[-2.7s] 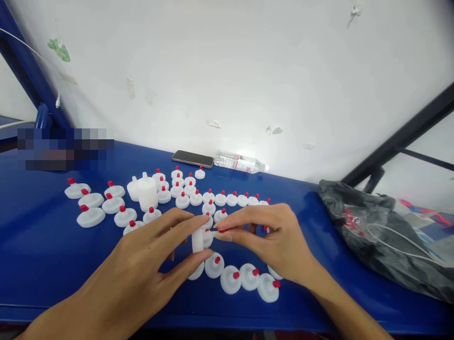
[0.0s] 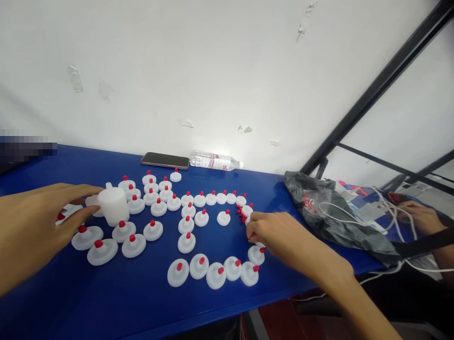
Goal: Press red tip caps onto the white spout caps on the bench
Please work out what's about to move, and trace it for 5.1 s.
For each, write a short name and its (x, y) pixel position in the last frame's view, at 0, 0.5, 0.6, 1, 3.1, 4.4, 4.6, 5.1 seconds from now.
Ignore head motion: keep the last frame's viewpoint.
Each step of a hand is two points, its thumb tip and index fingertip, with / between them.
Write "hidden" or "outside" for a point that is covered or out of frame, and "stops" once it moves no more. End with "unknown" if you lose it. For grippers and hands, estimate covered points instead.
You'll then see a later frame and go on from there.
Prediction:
white spout cap: hidden hidden hidden (88, 185) (219, 231) stops
white spout cap: hidden hidden hidden hidden hidden (147, 214) (173, 232) (181, 238)
red tip cap: hidden (263, 217) (262, 222) (233, 234) hidden (223, 224) stops
right hand: (264, 234)/(255, 245) (275, 219)/(264, 220) (281, 237)/(266, 228) (248, 240)/(235, 244) (227, 218)/(241, 243) (245, 232)/(245, 236) (245, 229)/(244, 234) (202, 225)/(205, 228)

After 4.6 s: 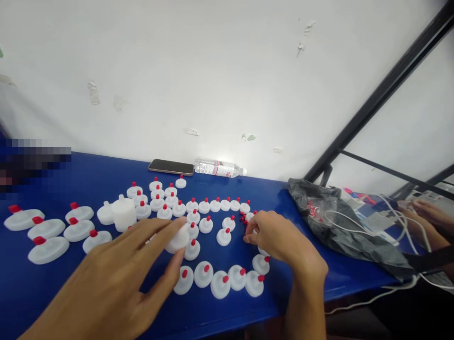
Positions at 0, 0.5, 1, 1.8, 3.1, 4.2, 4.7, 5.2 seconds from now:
white spout cap: (177, 238) (185, 245) (185, 240) (187, 242) (190, 253) (197, 255) stops
white spout cap: hidden hidden hidden hidden hidden hidden (125, 198) (157, 226)
red tip cap: hidden (210, 228) (206, 225) hidden hidden (202, 246) stops
left hand: (178, 249)/(187, 222) (191, 254)/(191, 229) (186, 250)/(189, 229) (181, 249)/(193, 227) (181, 260)/(206, 225) unknown
right hand: (249, 237)/(249, 242) (208, 231)/(211, 234) (201, 228)/(206, 235) (193, 238)/(213, 258) (200, 240)/(222, 261) (254, 223)/(247, 225) (251, 225)/(246, 230) (191, 230)/(175, 229)

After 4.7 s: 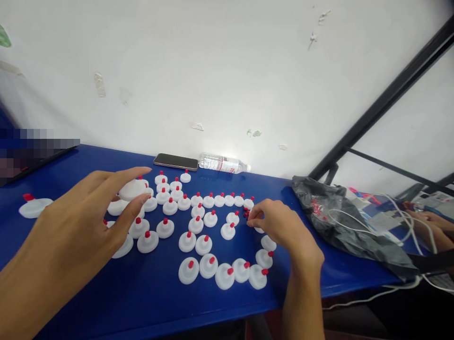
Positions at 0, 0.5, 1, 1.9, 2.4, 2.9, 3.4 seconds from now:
white spout cap: (133, 190) (170, 217) (179, 223) (179, 228) (175, 237) (178, 243) (217, 224)
left hand: (141, 187)/(144, 169) (170, 220)/(178, 200) (163, 226)/(185, 207) (172, 229)/(179, 214) (170, 249)/(180, 221) (178, 254)/(184, 222) (118, 195)/(135, 186)
right hand: (254, 220)/(250, 225) (198, 222)/(183, 220) (188, 231)/(172, 209) (184, 220)/(194, 241) (191, 226)/(201, 257) (189, 230)/(208, 260) (216, 215)/(241, 236)

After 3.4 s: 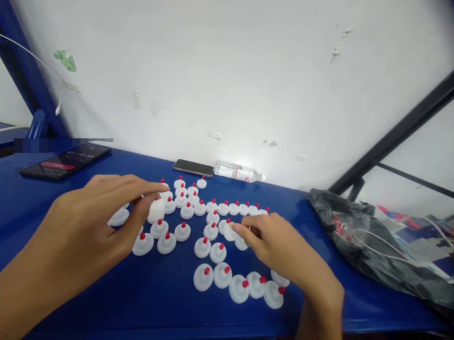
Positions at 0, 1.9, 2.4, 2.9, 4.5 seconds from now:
white spout cap: (231, 232) (229, 242) stops
white spout cap: hidden (147, 193) hidden hidden (198, 240)
left hand: (149, 196)/(163, 189) (152, 183)/(149, 187) unknown
right hand: (231, 223)/(257, 247) (266, 220)/(265, 227) (216, 238)/(222, 236) (207, 237)/(221, 240) (208, 229)/(211, 241)

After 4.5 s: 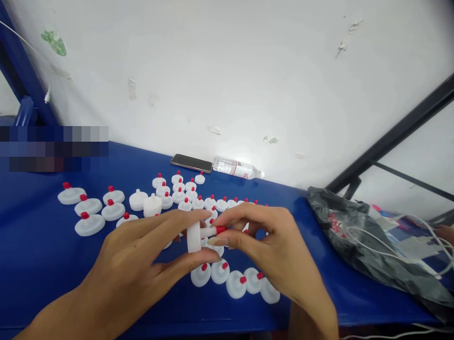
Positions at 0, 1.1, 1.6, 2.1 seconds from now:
white spout cap: (196, 236) (233, 213) (232, 225) (232, 225)
left hand: (211, 254)/(207, 218) (194, 239)/(199, 200) unknown
right hand: (207, 225)/(210, 237) (235, 218)/(264, 247) (243, 210)/(248, 225) (268, 224)/(264, 223)

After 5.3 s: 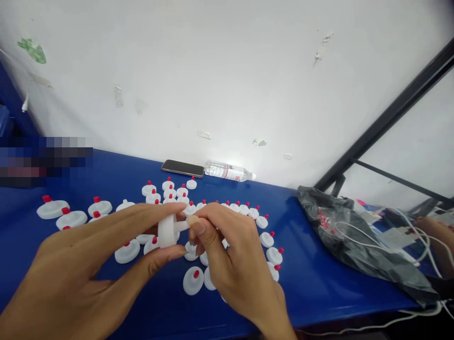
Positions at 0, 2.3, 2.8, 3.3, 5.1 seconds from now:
white spout cap: (169, 230) (247, 250) stops
white spout cap: hidden hidden (139, 218) (170, 234) hidden
red tip cap: hidden hidden (252, 210) (230, 204) hidden
right hand: (190, 217)/(189, 244) (258, 229)/(254, 232) (256, 214)/(252, 218) (229, 206)/(228, 215) (200, 230)/(209, 262)

